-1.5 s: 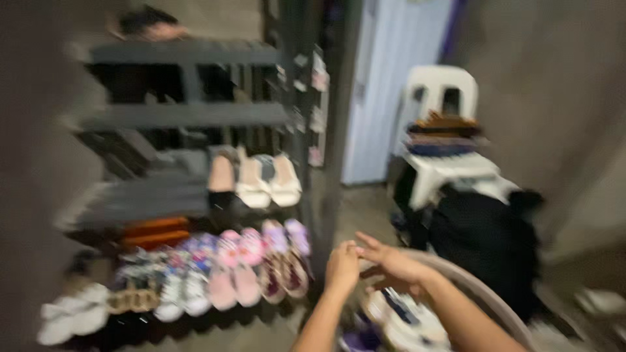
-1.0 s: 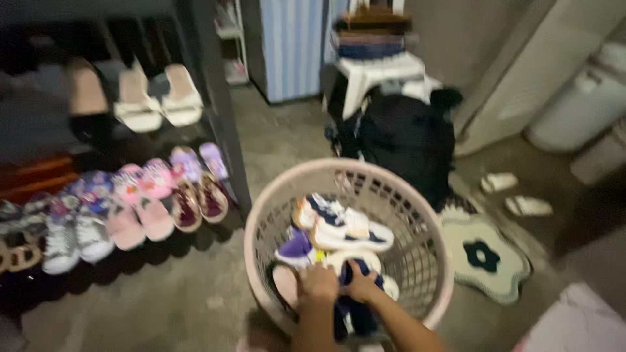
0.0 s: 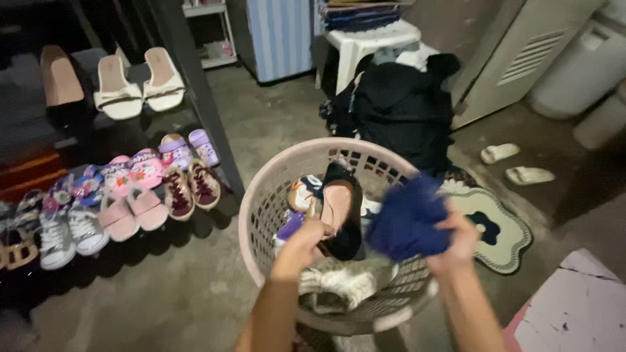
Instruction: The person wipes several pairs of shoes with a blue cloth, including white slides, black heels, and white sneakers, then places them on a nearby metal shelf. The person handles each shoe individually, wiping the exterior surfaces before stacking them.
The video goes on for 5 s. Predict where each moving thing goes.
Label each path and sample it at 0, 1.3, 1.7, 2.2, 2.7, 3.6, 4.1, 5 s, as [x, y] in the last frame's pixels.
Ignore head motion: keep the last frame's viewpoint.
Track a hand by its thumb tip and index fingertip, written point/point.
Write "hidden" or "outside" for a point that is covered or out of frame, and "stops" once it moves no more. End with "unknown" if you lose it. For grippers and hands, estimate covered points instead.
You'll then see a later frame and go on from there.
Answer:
blue cloth: [409, 221] [362, 157] [392, 171] [373, 170] [339, 162] [336, 157] [343, 238] [366, 212]
glossy black heeled shoe: [340, 210] [360, 231] [364, 206] [368, 231] [359, 241] [365, 238] [333, 202] [320, 168]
left hand: [333, 229]/[329, 220] [346, 227]/[348, 201] [356, 232]/[352, 195] [376, 199]/[348, 189] [370, 221]/[329, 206] [335, 196]/[340, 206] [337, 202]/[333, 192] [331, 186]/[343, 189]
right hand: [442, 222]/[430, 200] [362, 164]/[358, 147] [395, 151]/[413, 140] [392, 147]/[394, 142] [342, 173]/[350, 152] [347, 162]/[348, 135] [333, 206]/[329, 172] [374, 199]/[386, 192]

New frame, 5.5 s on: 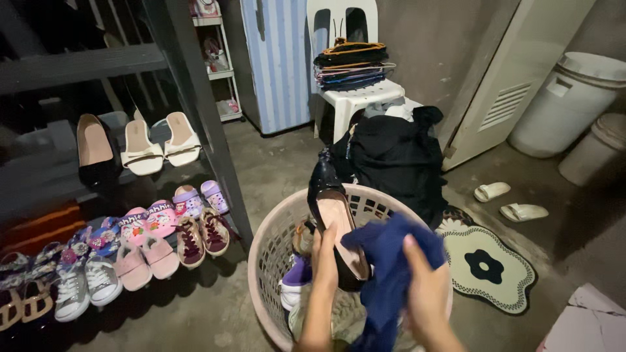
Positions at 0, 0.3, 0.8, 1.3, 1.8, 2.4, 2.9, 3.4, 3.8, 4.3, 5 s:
blue cloth: [389, 264] [376, 271] [336, 269] [330, 280] [366, 308] [385, 304] [385, 192] [386, 220] [356, 287] [403, 288] [397, 223]
glossy black heeled shoe: [336, 220] [355, 202] [336, 216] [322, 229] [365, 237] [359, 229] [378, 266] [363, 249] [336, 218] [345, 240] [361, 244]
left hand: [329, 224]/[330, 216] [345, 242]/[353, 237] [338, 252]/[339, 246] [320, 251]/[315, 238] [360, 242]/[344, 220] [351, 237]/[337, 218] [367, 248]/[381, 246] [346, 240]/[363, 239] [328, 237]/[326, 226] [339, 235]/[322, 220] [354, 241]/[340, 224]
right hand: [401, 247]/[397, 243] [355, 237]/[350, 217] [336, 257]/[344, 239] [325, 306]/[349, 295] [358, 332]/[352, 301] [377, 275]/[369, 279] [381, 190]/[382, 180] [384, 195]/[382, 198] [364, 293]/[358, 271] [398, 250]/[399, 261] [361, 207]/[338, 223]

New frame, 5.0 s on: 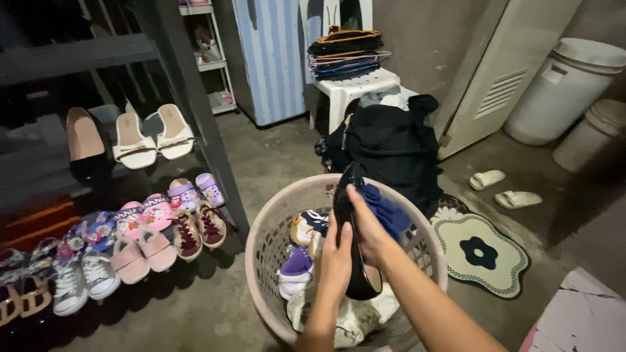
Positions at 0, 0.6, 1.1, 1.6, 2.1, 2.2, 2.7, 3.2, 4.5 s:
blue cloth: [385, 211] [366, 210] [344, 260] [360, 274] [347, 324] [347, 324] hidden hidden hidden
glossy black heeled shoe: [352, 233] [351, 237] [314, 200] [354, 213] [280, 231] [281, 230] [134, 265] [10, 185] [69, 164]
left hand: [345, 230]/[332, 214] [337, 231]/[329, 222] [316, 218]/[296, 199] [346, 241]/[329, 209] [299, 230]/[271, 232] [296, 236]/[273, 222] [103, 317]/[116, 311] [16, 209]/[30, 213] [140, 204]/[151, 206]
right hand: [352, 196]/[330, 213] [330, 202]/[324, 219] [324, 286]/[320, 246] [384, 232]/[368, 234] [343, 231]/[328, 245] [314, 226]/[305, 232] [149, 210]/[154, 193] [92, 200]/[99, 188] [142, 226]/[138, 225]

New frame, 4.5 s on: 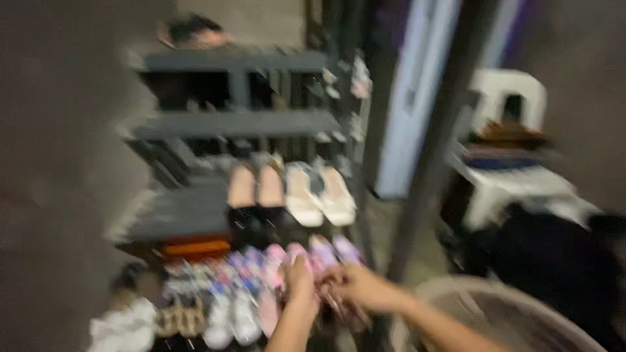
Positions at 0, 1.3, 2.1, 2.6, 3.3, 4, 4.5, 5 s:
left hand: [300, 255]/[303, 257] outside outside outside outside outside outside outside
right hand: [324, 292]/[315, 287] outside outside outside outside outside outside outside

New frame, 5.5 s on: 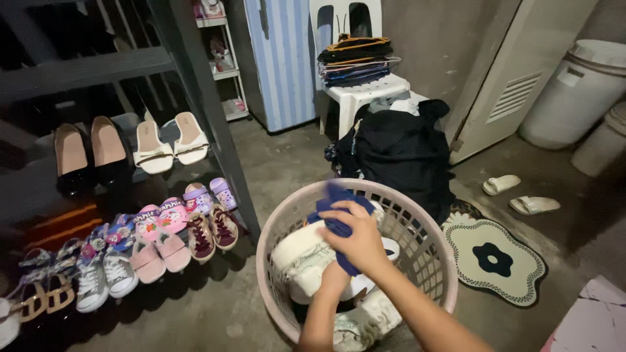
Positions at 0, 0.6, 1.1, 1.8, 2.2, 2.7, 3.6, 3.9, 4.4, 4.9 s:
blue cloth: [340, 220] [371, 214] [371, 222] [354, 282] [425, 195] [389, 232] [364, 199] [329, 216] [364, 208] [374, 193]
white lace-up sneaker: [313, 254] [340, 210] [304, 207] [307, 223] [306, 191] [340, 254] [343, 241] [338, 248] [314, 237] [333, 233]
left hand: [351, 264]/[351, 265] [314, 219]/[331, 204] [284, 222]/[290, 206] [298, 237]/[305, 218] [290, 212]/[304, 208] [370, 272]/[368, 270] [357, 248]/[354, 234] [356, 256]/[352, 228] [339, 239]/[341, 235] [319, 229]/[329, 219]
right hand: [328, 231]/[329, 214] [364, 204]/[370, 188] [375, 220]/[370, 203] [371, 250]/[354, 243] [436, 183]/[423, 185] [384, 213]/[387, 209] [346, 185]/[345, 185] [323, 195]/[336, 195] [370, 199]/[373, 190] [377, 200]/[378, 187]

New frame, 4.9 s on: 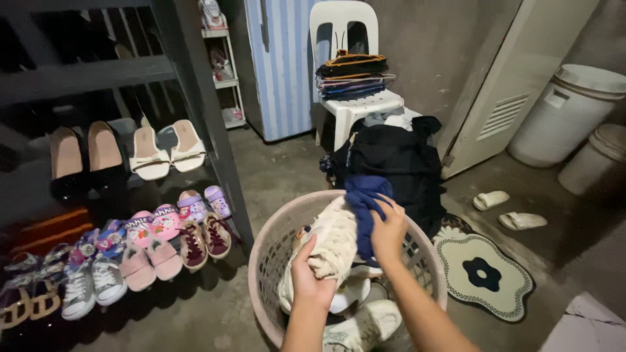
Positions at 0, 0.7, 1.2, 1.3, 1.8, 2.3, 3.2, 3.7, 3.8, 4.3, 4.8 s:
blue cloth: [368, 205] [375, 272] [378, 240] [366, 213] [371, 263] [328, 232] [386, 261] [399, 289] [403, 233] [345, 256] hidden
white lace-up sneaker: [327, 244] [319, 222] [312, 228] [326, 217] [333, 222] [332, 257] [346, 248] [336, 249] [334, 243] [309, 254] [264, 260]
left hand: [313, 240]/[323, 230] [313, 244]/[321, 226] [315, 240]/[304, 235] [329, 242]/[324, 233] [318, 241]/[324, 227] [365, 261]/[362, 256] [363, 252]/[370, 255] [362, 256]/[358, 249] [358, 256]/[351, 243] [342, 273]/[335, 257] [275, 262]/[277, 249]
right hand: [371, 212]/[372, 199] [368, 257]/[347, 254] [366, 241]/[369, 239] [344, 232]/[360, 207] [368, 288]/[366, 280] [335, 258]/[341, 226] [397, 235]/[380, 231] [418, 256]/[399, 266] [394, 242]/[407, 235] [343, 285]/[337, 255] [323, 278]/[330, 262]

